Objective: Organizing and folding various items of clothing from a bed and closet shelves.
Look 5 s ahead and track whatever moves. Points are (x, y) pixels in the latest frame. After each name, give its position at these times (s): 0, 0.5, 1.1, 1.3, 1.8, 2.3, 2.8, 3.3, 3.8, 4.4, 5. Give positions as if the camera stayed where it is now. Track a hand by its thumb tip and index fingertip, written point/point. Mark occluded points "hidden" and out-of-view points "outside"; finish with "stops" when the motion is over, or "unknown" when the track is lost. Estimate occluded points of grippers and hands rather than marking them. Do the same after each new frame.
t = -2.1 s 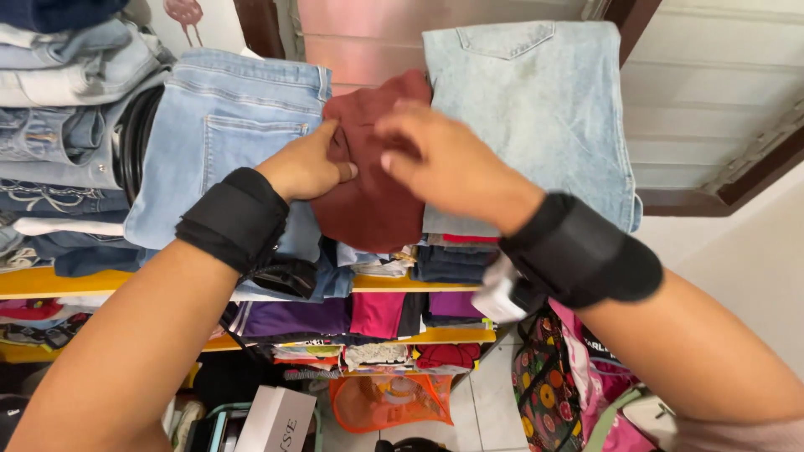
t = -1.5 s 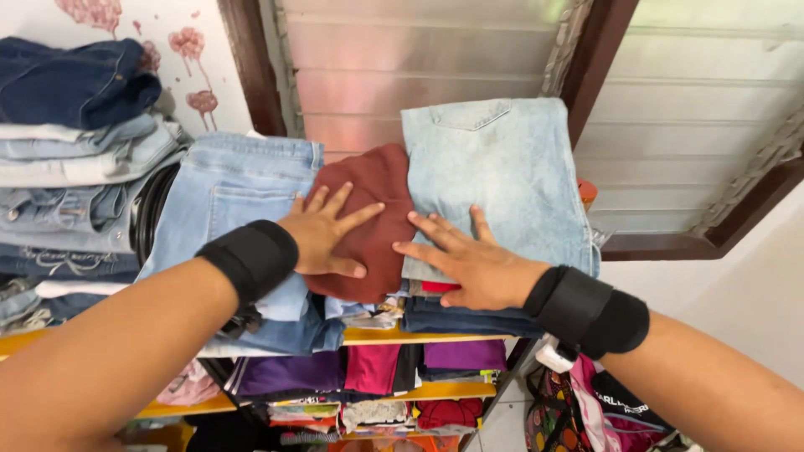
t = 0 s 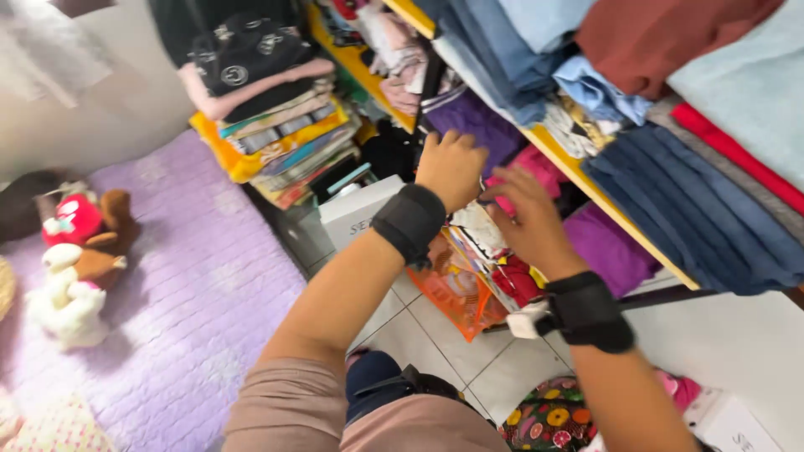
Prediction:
white and pink garment bundle: (404, 78) (404, 78) (404, 78) (404, 78) (404, 78) (404, 78) (404, 78) (440, 85) (372, 70) (195, 218) (108, 287)
left hand: (479, 176)/(477, 164) (275, 270)/(274, 261) (257, 270)/(252, 255) (254, 258)/(247, 242) (280, 214)/(256, 195) (374, 126)/(357, 96) (434, 96)/(439, 50) (439, 93)/(451, 83) (360, 87)/(362, 64) (211, 254)/(201, 222) (101, 314)/(65, 293)
right hand: (489, 211)/(485, 196) (385, 250)/(382, 237) (347, 240)/(349, 216) (330, 232)/(336, 209) (371, 167)/(389, 150) (416, 122)/(441, 104) (432, 113)/(454, 92) (432, 116)/(452, 96) (415, 129)/(427, 118) (260, 226)/(238, 197) (238, 259)/(217, 242)

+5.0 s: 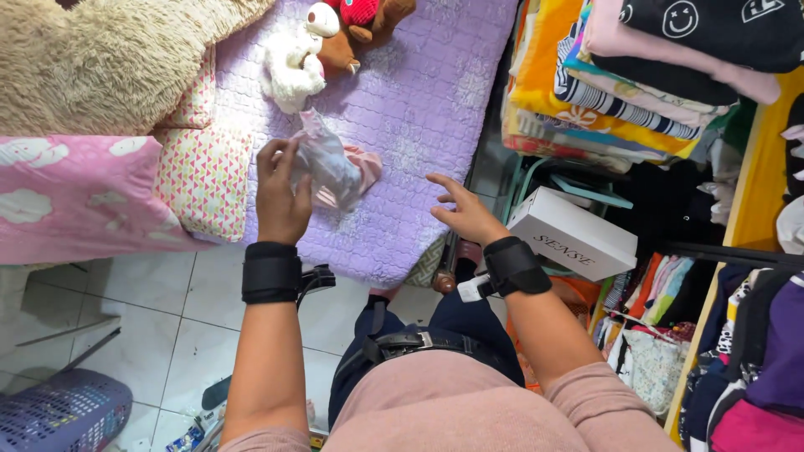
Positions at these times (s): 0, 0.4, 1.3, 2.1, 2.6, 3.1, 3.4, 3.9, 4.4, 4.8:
white and pink garment bundle: (332, 166) (362, 157) stops
navy and striped garment bundle: hidden hidden hidden hidden (672, 173) (424, 134) (394, 125) stops
cream garment bundle with dark trim: (793, 229) (793, 229) (793, 229) (793, 229) (793, 229) (793, 229) (793, 229) (793, 229) (793, 229) (793, 186)
left hand: (307, 179)/(298, 139) (317, 186)/(312, 174) outside (798, 162)/outside (708, 137)/(750, 146) (439, 165)/(471, 143) (407, 192)/(426, 152) (656, 150)/(681, 121) outside outside
right hand: (433, 212)/(429, 175) (442, 213)/(441, 177) (748, 243)/(790, 247) (734, 224)/(743, 224) (756, 195)/(722, 179) (497, 130)/(491, 115) (492, 146)/(523, 118) (724, 179)/(754, 192) (771, 185)/(795, 184) (771, 196)/(773, 191)

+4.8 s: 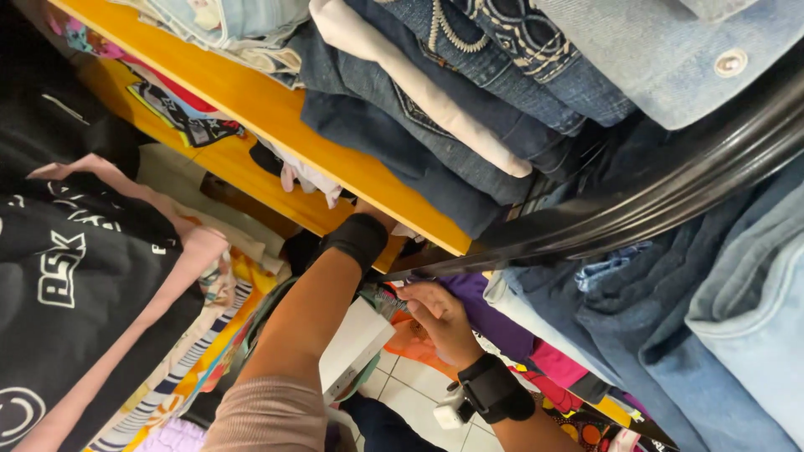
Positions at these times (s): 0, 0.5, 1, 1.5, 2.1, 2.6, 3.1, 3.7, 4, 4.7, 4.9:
cream garment bundle with dark trim: (402, 229) (376, 277) (345, 354) (347, 363) outside outside outside stops
light blue garment: hidden hidden hidden hidden hidden (336, 310) (336, 310) (336, 310) (341, 306) outside outside
left hand: (415, 212)/(415, 184) (361, 258)/(369, 232) (280, 408)/(280, 378) (306, 335)/(295, 275) outside/(288, 410) outside outside (319, 411)/(313, 376) (358, 367)/(358, 354) outside outside
right hand: (412, 303)/(407, 291) (397, 308)/(385, 301) (387, 280)/(361, 266) (373, 275)/(389, 263) (329, 407)/(318, 385) outside outside (359, 356)/(348, 330) (370, 342)/(357, 321) (312, 415)/(298, 407) (301, 448)/(287, 431)

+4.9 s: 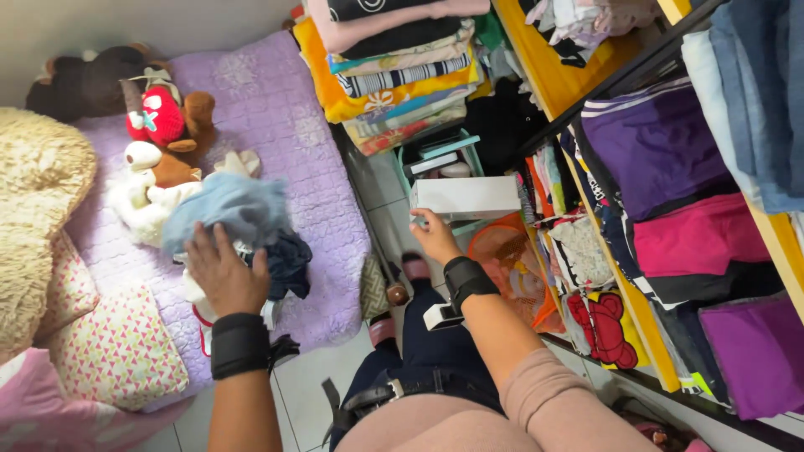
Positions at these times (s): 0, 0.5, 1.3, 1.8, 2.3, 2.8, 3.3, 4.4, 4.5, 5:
light blue garment: (229, 213) (237, 301) stops
white SENSE box: (466, 197) (466, 197) (519, 191) (504, 179) (501, 201) (511, 250) (532, 303) (559, 368) (554, 378) (554, 378)
teal plastic basket with items: (441, 163) (441, 163) (441, 163) (472, 167) (464, 176) (466, 207) (478, 251) (520, 311) (508, 323) (508, 323)
left hand: (267, 251)/(224, 224) (415, 296)/(410, 256) (454, 223)/(446, 205) (463, 212)/(464, 191) (455, 223)/(457, 206) (459, 260)/(464, 242) (487, 315)/(491, 298) (533, 368)/(526, 359) (524, 358)/(519, 351) (490, 318)/(491, 305)
right hand: (413, 227)/(413, 212) (478, 279)/(484, 270) (505, 281)/(504, 281) (489, 240)/(487, 241) (487, 257)/(493, 257) (484, 293)/(491, 294) (509, 337)/(513, 338) (566, 394)/(585, 389) (563, 384)/(580, 378) (517, 325)/(518, 313)

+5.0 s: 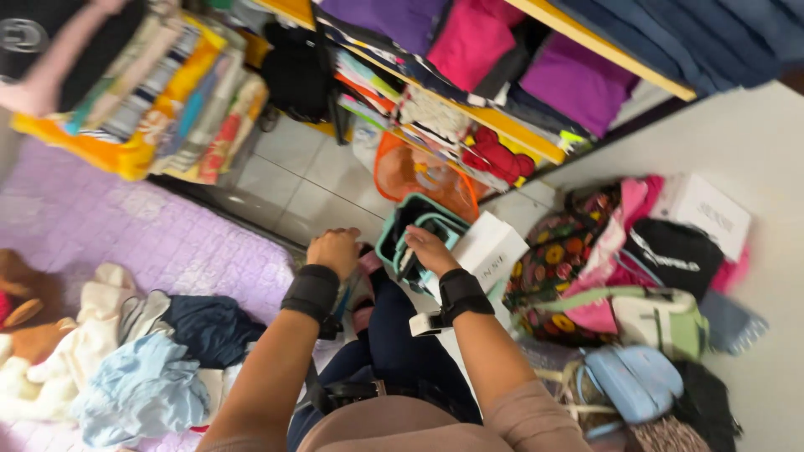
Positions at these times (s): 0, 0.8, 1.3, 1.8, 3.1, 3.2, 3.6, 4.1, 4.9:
folded clothes stack topped with black printed shorts: (63, 56) (63, 56) (63, 56) (63, 56) (63, 56) (63, 56) (108, 102) (115, 111) (136, 92)
left hand: (359, 246)/(356, 235) (262, 255)/(262, 242) (249, 245)/(246, 227) (263, 267)/(246, 256) (88, 242)/(88, 259) (80, 240)/(85, 257) (93, 231)/(116, 242) (82, 218)/(120, 229) (121, 167)/(125, 170)
right hand: (406, 237)/(405, 227) (305, 223)/(306, 213) (293, 205)/(292, 195) (310, 180)/(309, 178) (259, 94)/(278, 113) (261, 98)/(280, 118) (252, 104)/(257, 124) (236, 70)/(226, 95) (212, 79)/(209, 67)

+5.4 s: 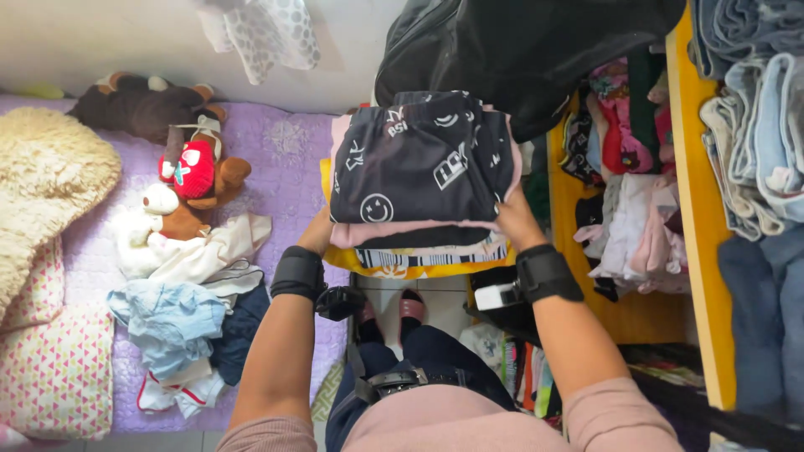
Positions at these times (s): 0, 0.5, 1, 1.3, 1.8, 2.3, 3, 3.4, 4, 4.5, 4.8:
folded clothes stack topped with black printed shorts: (421, 167) (305, 99) (222, 196) (263, 175) (276, 141) (279, 142) (297, 94) stops
folded stack topped with pink cloth: hidden (379, 219) (379, 219) (379, 219) (379, 219) (379, 219) (417, 195) (432, 201) (456, 207) (470, 202) (468, 193)
left hand: (346, 205)/(353, 196) (216, 168)/(229, 155) (146, 236)/(156, 225) (158, 198)/(172, 191) (168, 127)/(150, 97) (246, 150)/(236, 123) (372, 218)/(363, 207) (399, 221)/(378, 210) (421, 230)/(393, 206) (433, 214)/(412, 174) (508, 226)/(505, 195)
right hand: (483, 198)/(491, 165) (370, 153)/(381, 111) (267, 211)/(282, 168) (295, 200)/(315, 170) (303, 152)/(327, 119) (268, 153)/(286, 115) (470, 227)/(503, 216) (470, 236)/(495, 226) (486, 245)/(505, 240) (501, 237)/(526, 230) (580, 276)/(590, 281)

